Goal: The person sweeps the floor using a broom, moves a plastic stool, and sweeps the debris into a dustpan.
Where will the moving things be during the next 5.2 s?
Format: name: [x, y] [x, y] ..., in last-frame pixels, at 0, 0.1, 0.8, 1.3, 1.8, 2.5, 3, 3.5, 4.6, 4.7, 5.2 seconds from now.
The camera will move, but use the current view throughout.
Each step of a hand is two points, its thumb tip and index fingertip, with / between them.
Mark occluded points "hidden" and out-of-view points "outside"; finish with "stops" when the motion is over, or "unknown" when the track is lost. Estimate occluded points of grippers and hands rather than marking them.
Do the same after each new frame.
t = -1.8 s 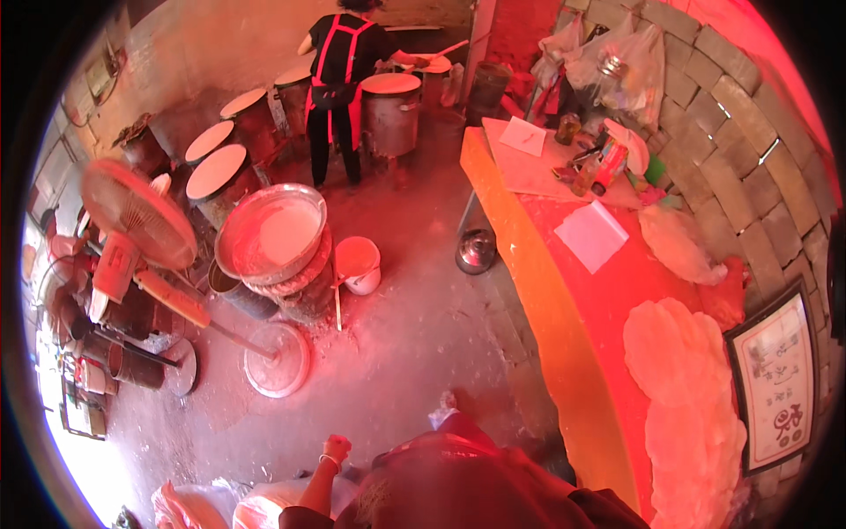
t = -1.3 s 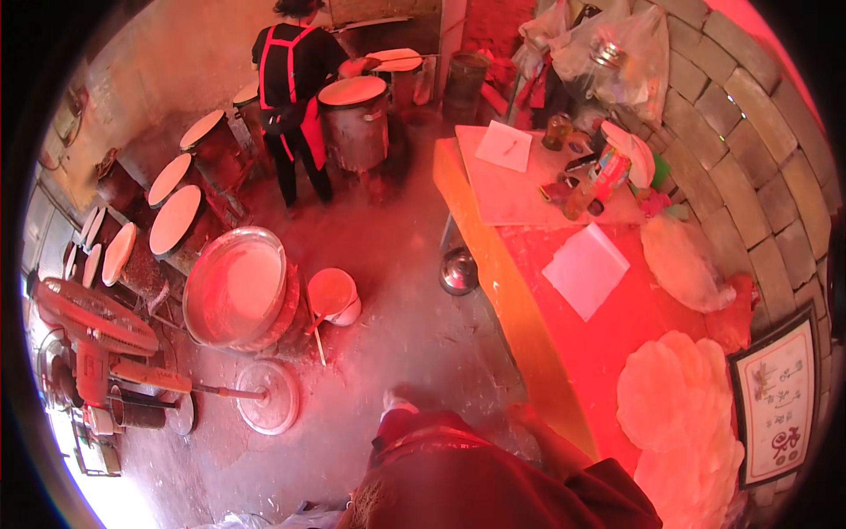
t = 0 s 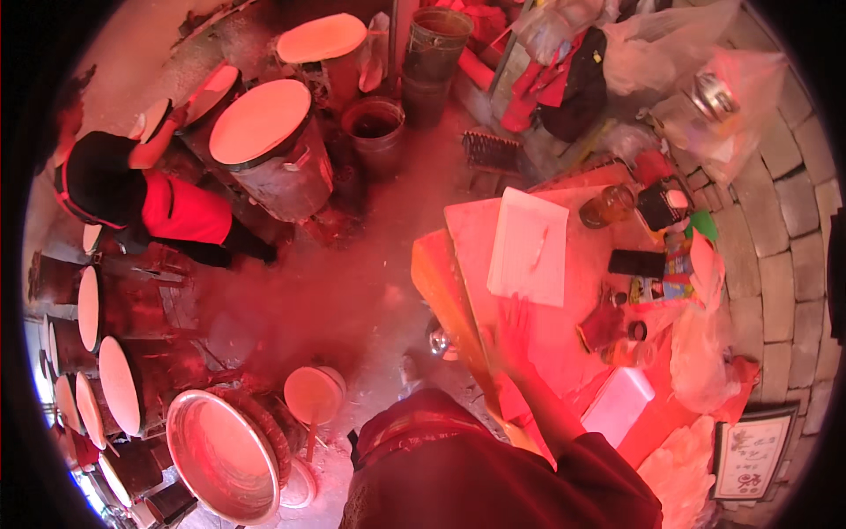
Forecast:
straw broom with yellow handle: [579, 153] [579, 153] [579, 153] [579, 153] [579, 153] [579, 153] [579, 153] hidden [542, 169] [527, 168] [446, 144]
long-handled metal dustpan: hidden hidden [491, 235] [491, 235] [491, 235] [491, 235] [491, 235] hidden [462, 218] [449, 221] [366, 230]
left hand: [352, 458]/[350, 462] [357, 451]/[356, 454] [342, 443]/[345, 446] [306, 341]/[302, 348] [381, 193]/[377, 194] [511, 161]/[506, 161] [581, 140]/[579, 139] [596, 143]/[593, 144] [530, 147]/[537, 151] [518, 141]/[524, 145] [438, 127]/[442, 133]
right hand: [484, 328]/[502, 300] [486, 325]/[503, 296] [485, 330]/[501, 301] [490, 327]/[516, 301] [494, 325]/[523, 305] [484, 225]/[498, 222] [502, 171]/[504, 178] [505, 211]/[506, 221] [465, 203]/[459, 203] [448, 203]/[444, 203] [350, 209]/[348, 211]

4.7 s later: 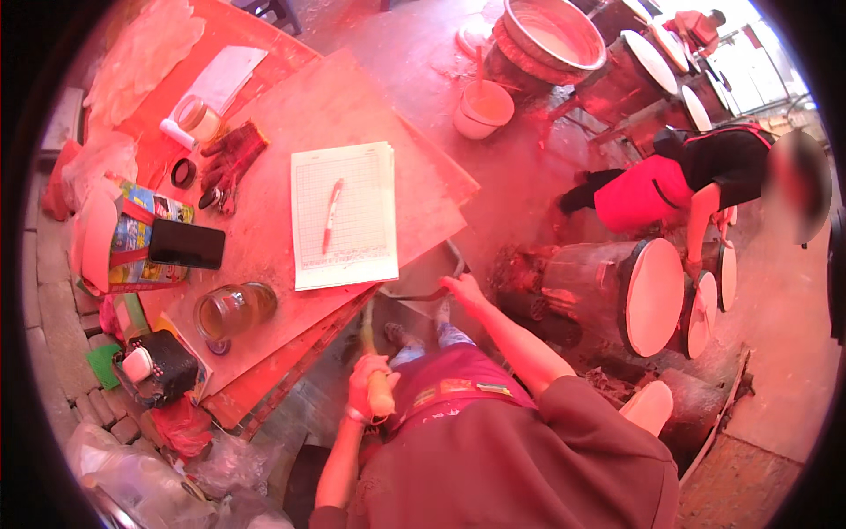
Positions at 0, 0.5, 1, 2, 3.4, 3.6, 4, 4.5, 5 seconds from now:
straw broom with yellow handle: [369, 341] [491, 270] [532, 172] [417, 48] [350, 15] [355, 15] [373, 23] [347, 51] [343, 42]
long-handled metal dustpan: [423, 280] [520, 205] [518, 86] [439, 28] [417, 36] [404, 41] stops
left hand: [396, 375]/[386, 368] [545, 273]/[538, 263] [599, 126]/[587, 100] outside outside outside outside [256, 30]/[233, 33] unknown
right hand: [442, 279]/[444, 283] [560, 188]/[558, 194] [596, 59]/[598, 69] outside [432, 21]/[439, 25] outside outside [378, 1]/[373, 7] outside

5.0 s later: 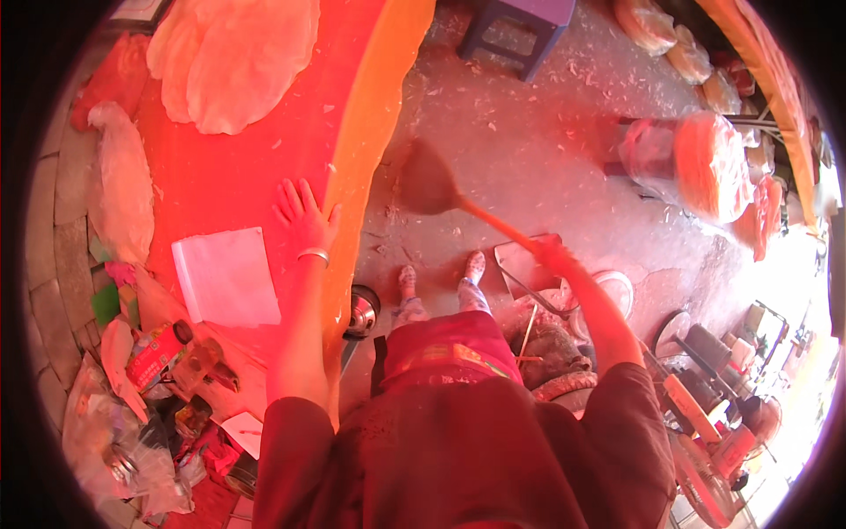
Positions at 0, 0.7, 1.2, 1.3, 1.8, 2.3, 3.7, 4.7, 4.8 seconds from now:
straw broom with yellow handle: [481, 214] [464, 253] [602, 190] [610, 185] [452, 162] [560, 124] [642, 97] stops
purple-blue plastic stool: [518, 29] [518, 29] [518, 29] [518, 29] [518, 29] [518, 29] [518, 29] [500, 28] [498, 29]
right hand: [534, 251]/[536, 243] [533, 275]/[531, 269] [643, 234]/[642, 221] [651, 236]/[650, 221] [508, 186]/[504, 179] [599, 175]/[602, 169] [674, 141]/[674, 146] [683, 135]/[679, 136] [687, 135]/[683, 135]

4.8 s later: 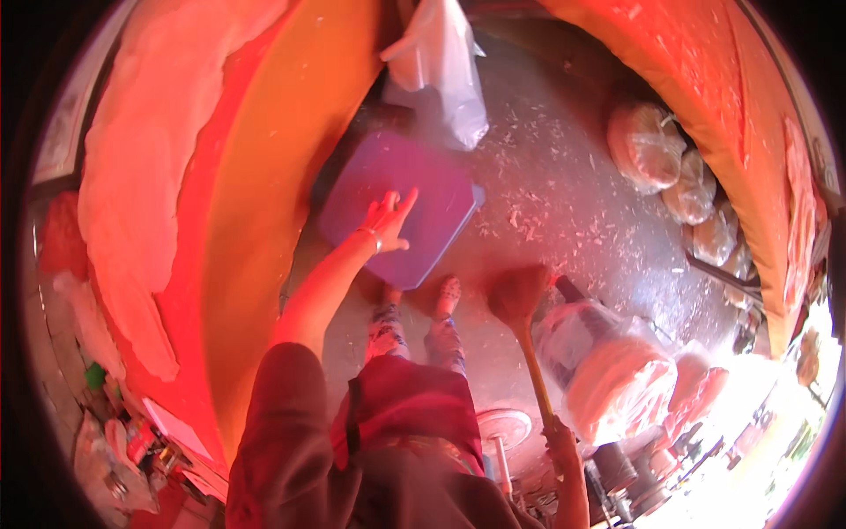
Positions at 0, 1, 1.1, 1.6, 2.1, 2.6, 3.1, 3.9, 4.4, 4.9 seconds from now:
straw broom with yellow handle: [527, 350] [344, 253] [345, 258] [512, 293] [364, 210] [476, 216] [383, 189] [467, 223] [588, 232] [487, 108]
purple-blue plastic stool: [399, 208] [292, 340] stops
left hand: [405, 241]/[412, 187] [326, 373]/[307, 343] [328, 379]/[308, 354] [208, 208]/[172, 196] [222, 191]/[183, 179] [219, 197]/[178, 185] unknown
right hand: [545, 431]/[549, 419] [412, 298]/[412, 290] [413, 296]/[413, 289] [556, 378]/[558, 363] [423, 269]/[423, 257] [517, 299]/[516, 289] [474, 271]/[466, 256] [500, 303]/[495, 300] [581, 330]/[582, 321] [515, 184]/[518, 169]

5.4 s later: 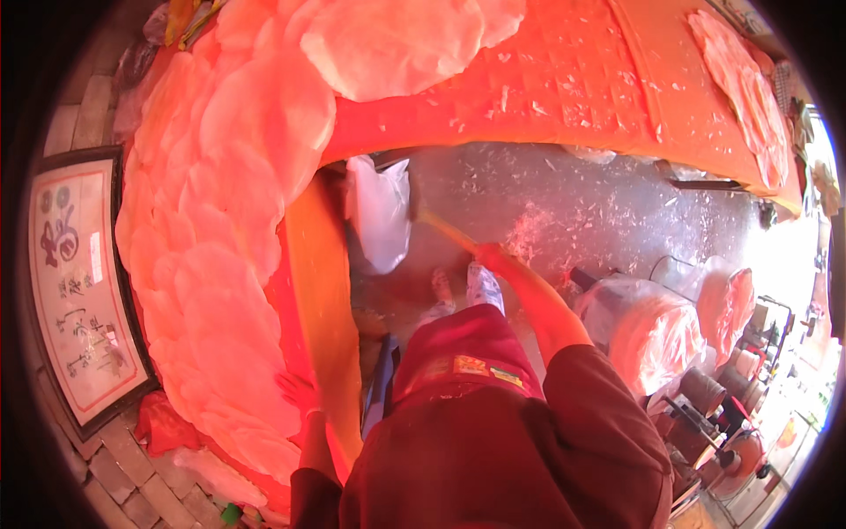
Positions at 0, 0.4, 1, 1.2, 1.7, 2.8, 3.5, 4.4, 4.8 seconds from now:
straw broom with yellow handle: [444, 229] [554, 229] [537, 179] [559, 207] [619, 251] [554, 341] [566, 340] [613, 252] [642, 254]
left hand: [311, 370]/[280, 371] [311, 372]/[284, 372] [379, 328]/[349, 312] [385, 324]/[358, 307] [512, 206]/[516, 165] [567, 131]/[570, 94] [566, 129]/[566, 91] unknown
right hand: [479, 259]/[478, 253] [574, 284]/[573, 282] [556, 227]/[554, 224] [580, 255]/[578, 254] [602, 332]/[607, 327] [517, 341]/[514, 343] [505, 385]/[510, 383] [598, 240]/[597, 241] [619, 257]/[619, 259]

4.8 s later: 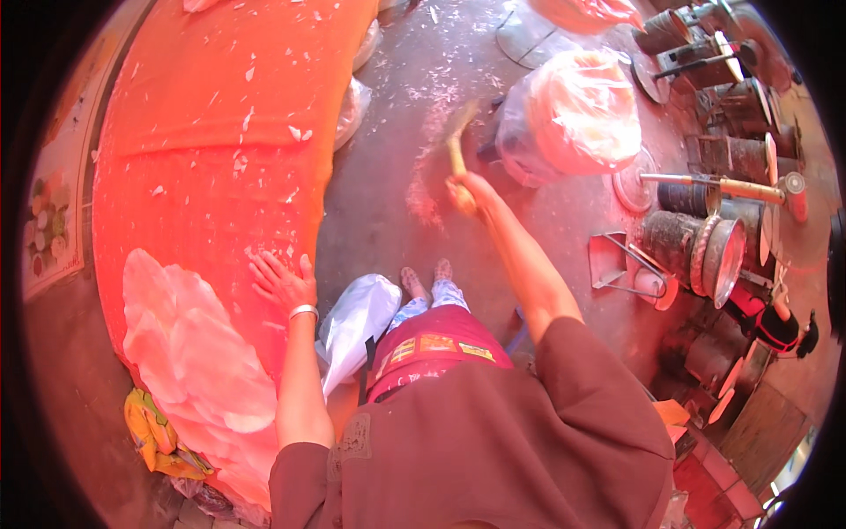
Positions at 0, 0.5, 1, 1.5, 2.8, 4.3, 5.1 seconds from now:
straw broom with yellow handle: [456, 148] [457, 246] [398, 171] [435, 119] [447, 24] outside [524, 23]
right hand: [452, 182]/[453, 186] [433, 265]/[435, 268] [385, 143]/[385, 143] [439, 143]/[437, 147] [497, 52]/[496, 54] outside [531, 62]/[536, 67]

